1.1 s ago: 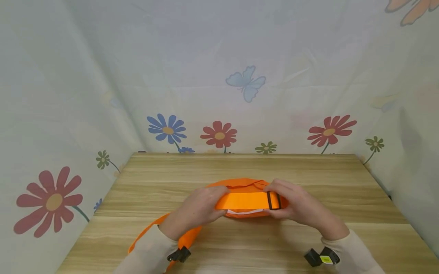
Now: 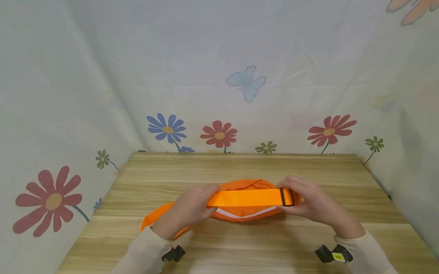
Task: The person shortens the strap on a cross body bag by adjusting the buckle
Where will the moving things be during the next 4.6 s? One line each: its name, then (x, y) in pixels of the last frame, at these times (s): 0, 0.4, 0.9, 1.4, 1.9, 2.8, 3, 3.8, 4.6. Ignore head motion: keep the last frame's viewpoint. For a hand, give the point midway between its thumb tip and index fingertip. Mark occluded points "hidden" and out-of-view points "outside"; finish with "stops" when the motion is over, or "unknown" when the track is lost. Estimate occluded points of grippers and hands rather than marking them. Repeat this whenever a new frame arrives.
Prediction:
orange cross body bag: (245, 199) (245, 199) (245, 199) (246, 198) (247, 196) (248, 195) (250, 193) (253, 195) (252, 190)
left hand: (216, 198) (212, 197) (206, 197) (199, 197) (187, 195) (180, 197) stops
right hand: (271, 198) (276, 197) (284, 194) (296, 195) (307, 192) (315, 193) (319, 191) (318, 186) (317, 186)

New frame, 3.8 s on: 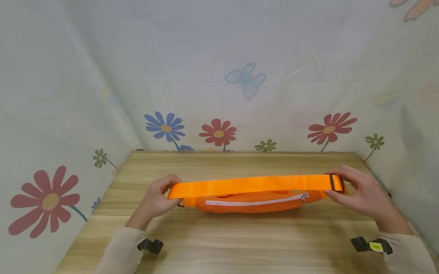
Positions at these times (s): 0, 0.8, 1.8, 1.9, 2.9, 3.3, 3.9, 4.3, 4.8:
orange cross body bag: (252, 195) (251, 189) (249, 182) (250, 182) (248, 181) (248, 182) (245, 183) stops
left hand: (180, 191) (178, 193) (179, 193) (179, 193) (178, 196) (180, 199) (177, 202) stops
right hand: (318, 185) (317, 185) (310, 184) (309, 184) (306, 189) (305, 195) (301, 201) (300, 202) (299, 204)

